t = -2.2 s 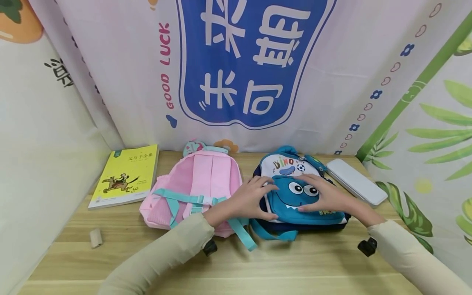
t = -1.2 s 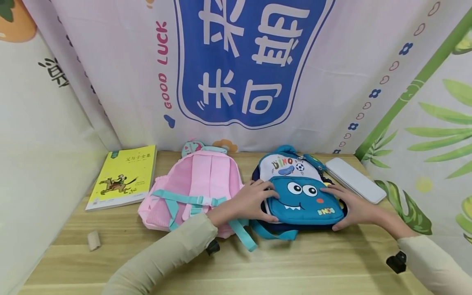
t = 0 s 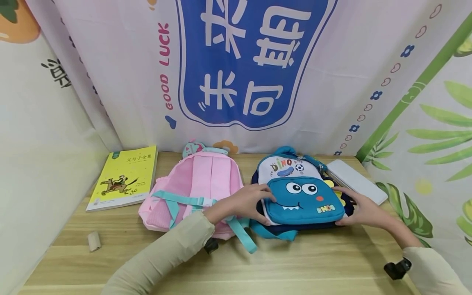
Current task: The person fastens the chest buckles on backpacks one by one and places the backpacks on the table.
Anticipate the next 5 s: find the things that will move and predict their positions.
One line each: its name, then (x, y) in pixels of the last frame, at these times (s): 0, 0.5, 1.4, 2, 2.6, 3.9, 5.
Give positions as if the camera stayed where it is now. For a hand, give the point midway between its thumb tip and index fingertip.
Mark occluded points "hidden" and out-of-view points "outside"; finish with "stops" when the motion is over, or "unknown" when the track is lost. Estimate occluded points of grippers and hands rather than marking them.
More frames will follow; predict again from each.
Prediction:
blue dinosaur backpack: (302, 192) (302, 190) (302, 187) (301, 184) (297, 181) (284, 177) (280, 176)
left hand: (267, 212) (267, 212) (270, 212) (275, 211) (276, 205) (261, 145) (262, 147)
right hand: (327, 204) (329, 194) (326, 174) (314, 163) (299, 157) (264, 148) (276, 162)

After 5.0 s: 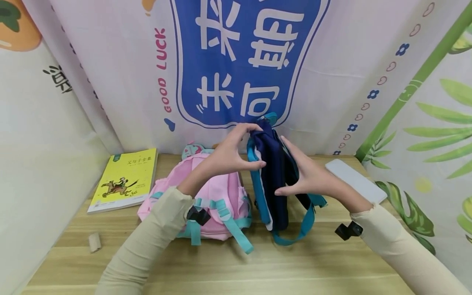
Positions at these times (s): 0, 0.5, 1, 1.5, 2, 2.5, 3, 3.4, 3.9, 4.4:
blue dinosaur backpack: (275, 175) (270, 176) (266, 175) (266, 176) (271, 178) (279, 183) (284, 186) (287, 188) stops
left hand: (256, 147) (251, 148) (244, 147) (242, 151) (238, 159) (245, 171) (249, 185) (253, 194) (256, 200) (255, 203)
right hand: (272, 162) (275, 178) (277, 194) (275, 197) (286, 195) (295, 201) (301, 204) (306, 204) (308, 204) (313, 196)

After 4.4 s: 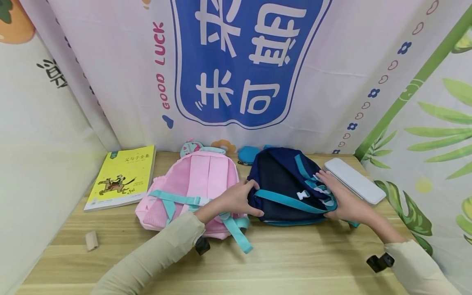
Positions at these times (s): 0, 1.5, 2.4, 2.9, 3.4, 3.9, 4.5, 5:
left hand: (254, 202) (293, 183) (312, 181) (308, 182) (308, 182) (308, 182) (302, 181) (284, 187)

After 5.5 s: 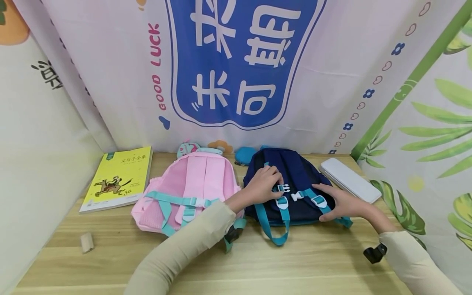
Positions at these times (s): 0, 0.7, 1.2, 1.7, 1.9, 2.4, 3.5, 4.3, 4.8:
left hand: (276, 190) (276, 186) (270, 184) (263, 184) (263, 185) (265, 186) stops
right hand: (308, 201) (304, 196) (295, 189) (291, 193) (291, 194) (289, 194) (289, 189) (284, 184) (284, 185)

